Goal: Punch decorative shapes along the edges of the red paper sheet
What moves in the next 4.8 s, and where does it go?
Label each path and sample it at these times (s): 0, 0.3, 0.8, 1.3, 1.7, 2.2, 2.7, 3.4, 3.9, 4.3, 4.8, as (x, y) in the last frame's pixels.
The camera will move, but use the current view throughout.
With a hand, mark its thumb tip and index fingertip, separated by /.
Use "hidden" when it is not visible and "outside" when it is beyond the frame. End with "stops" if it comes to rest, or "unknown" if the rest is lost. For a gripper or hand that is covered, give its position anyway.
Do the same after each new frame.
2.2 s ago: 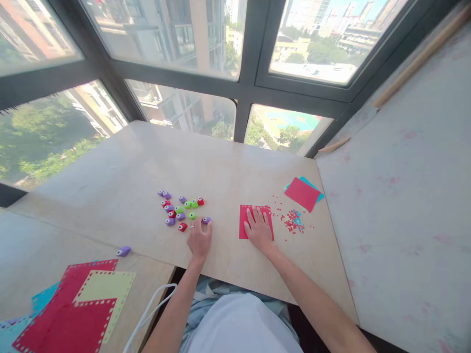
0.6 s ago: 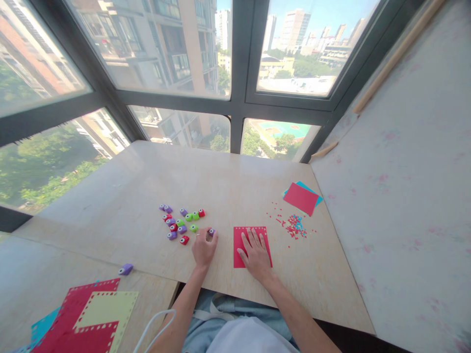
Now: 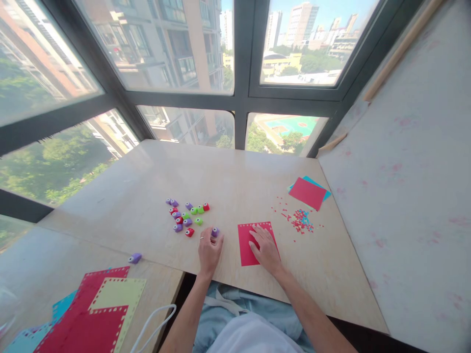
red paper sheet with punched edge: (258, 243) (257, 245) (257, 246) (260, 246) (259, 245) (259, 247) (260, 245) (259, 248) (259, 248) (260, 248) (257, 255)
purple craft punch: (215, 232) (218, 233) (225, 237) (225, 238) (224, 237) (225, 235) (234, 234) stops
left hand: (221, 235)/(214, 228) (218, 235)/(218, 228) (227, 240)/(227, 232) (225, 241)/(227, 233) (225, 239)/(225, 232) (226, 237)/(229, 231) (232, 236)/(236, 229) (233, 237)/(239, 231) stops
right hand: (253, 241)/(249, 232) (256, 232)/(254, 223) (250, 236)/(250, 224) (250, 237)/(254, 228) (251, 233)/(254, 228) (252, 230)/(252, 229) stops

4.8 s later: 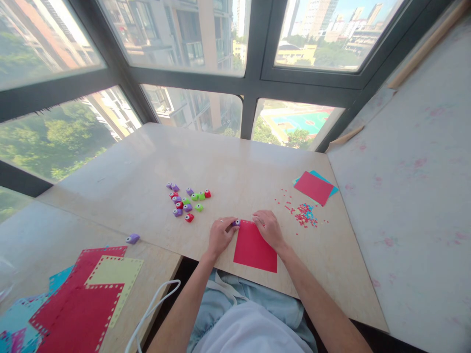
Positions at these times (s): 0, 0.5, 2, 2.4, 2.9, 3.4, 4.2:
red paper sheet with punched edge: (257, 245) (257, 245) (243, 250) (255, 250) (265, 252) (265, 249) (271, 243)
left hand: (237, 227)/(239, 220) (238, 228)/(238, 220) (235, 228)/(238, 221) (237, 227)/(238, 220) (228, 231)/(231, 226) (262, 254)/(262, 255) (235, 232)/(232, 223)
right hand: (255, 217)/(252, 217) (278, 236)/(280, 230) (237, 240)/(247, 221) (251, 238)/(255, 220) (265, 237)/(270, 226) (271, 236)/(274, 226) (276, 236)/(274, 237)

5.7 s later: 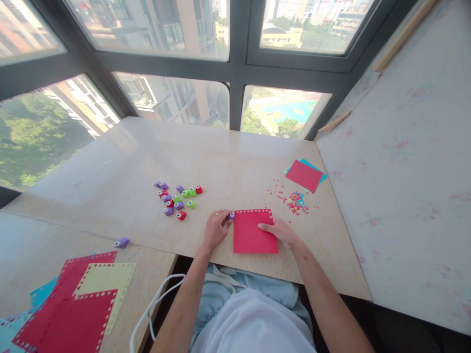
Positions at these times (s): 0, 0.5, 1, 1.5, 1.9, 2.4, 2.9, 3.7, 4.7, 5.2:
left hand: (230, 219)/(233, 212) (232, 218)/(233, 212) (231, 218)/(232, 212) (231, 218)/(232, 211) (223, 215)/(224, 214) (223, 213)/(225, 212) (221, 210)/(223, 209) (220, 211)/(223, 210) (221, 214)/(223, 213) (222, 214)/(223, 215)
right hand: (259, 225)/(257, 225) (258, 226)/(257, 224) (255, 223)/(253, 220) (253, 221)/(252, 219) (256, 215)/(257, 216) (257, 215)/(257, 216) (257, 220)/(257, 221) stops

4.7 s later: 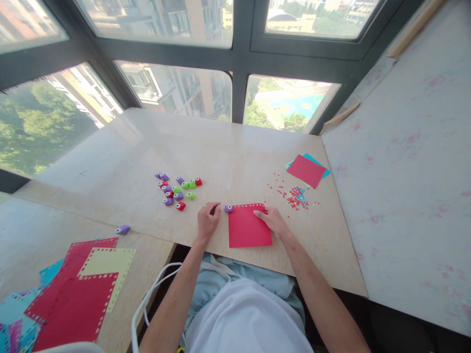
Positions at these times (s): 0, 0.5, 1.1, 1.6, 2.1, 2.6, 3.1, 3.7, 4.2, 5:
red paper sheet with punched edge: (249, 226) (249, 226) (248, 226) (246, 227) (246, 227) (246, 226) (247, 226) (252, 229) (256, 232) (239, 237)
purple craft punch: (229, 209) (229, 209) (228, 208) (226, 209) (227, 209) (227, 209) (228, 209) (224, 206) (223, 205) (208, 205)
left hand: (219, 206)/(221, 205) (220, 206)/(221, 207) (229, 205)/(224, 214) (226, 203)/(221, 210) (231, 206)/(222, 211) (231, 206)/(223, 209) (232, 206)/(224, 208) (226, 202)/(220, 205) (228, 208)/(226, 207) (211, 206)/(209, 208)
right hand: (253, 211)/(254, 213) (254, 213)/(253, 213) (252, 213)/(252, 214) (251, 213)/(252, 214) (252, 212)/(253, 213) (252, 212)/(252, 214) (251, 212)/(252, 213) (258, 214)/(257, 216) (261, 218)/(261, 218) (243, 220)/(243, 220)

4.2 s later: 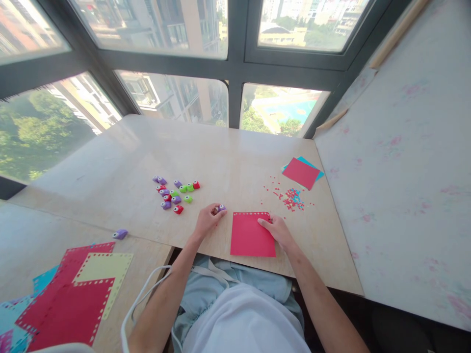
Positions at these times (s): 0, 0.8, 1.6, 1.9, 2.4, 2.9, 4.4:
red paper sheet with punched edge: (252, 233) (236, 238) (249, 220) (237, 232) (234, 236) (223, 236) (223, 236)
purple craft punch: (220, 208) (205, 207) (198, 207) (189, 203) stops
left hand: (226, 211)/(223, 209) (208, 209)/(207, 210) (196, 208)/(197, 210) (187, 203)/(192, 207) (185, 199)/(192, 201) stops
right hand: (258, 220)/(257, 220) (240, 222)/(240, 222) (263, 219)/(263, 215) (251, 222)/(250, 221) (247, 226)/(244, 224) (245, 219)/(246, 209) (269, 214)/(269, 207)

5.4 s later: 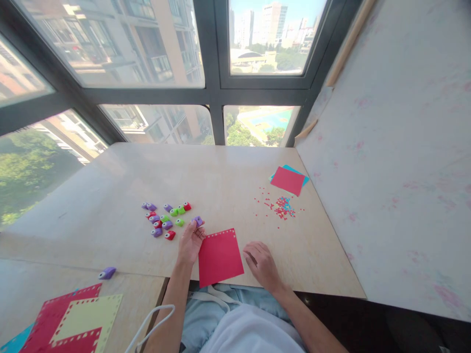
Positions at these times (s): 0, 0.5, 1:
purple craft punch: (199, 222) (290, 232) (307, 237)
left hand: (195, 222)/(197, 222) (294, 237)/(291, 231) (309, 241)/(307, 239)
right hand: (247, 253)/(242, 254) (236, 265)/(232, 256) (237, 266)/(233, 254)

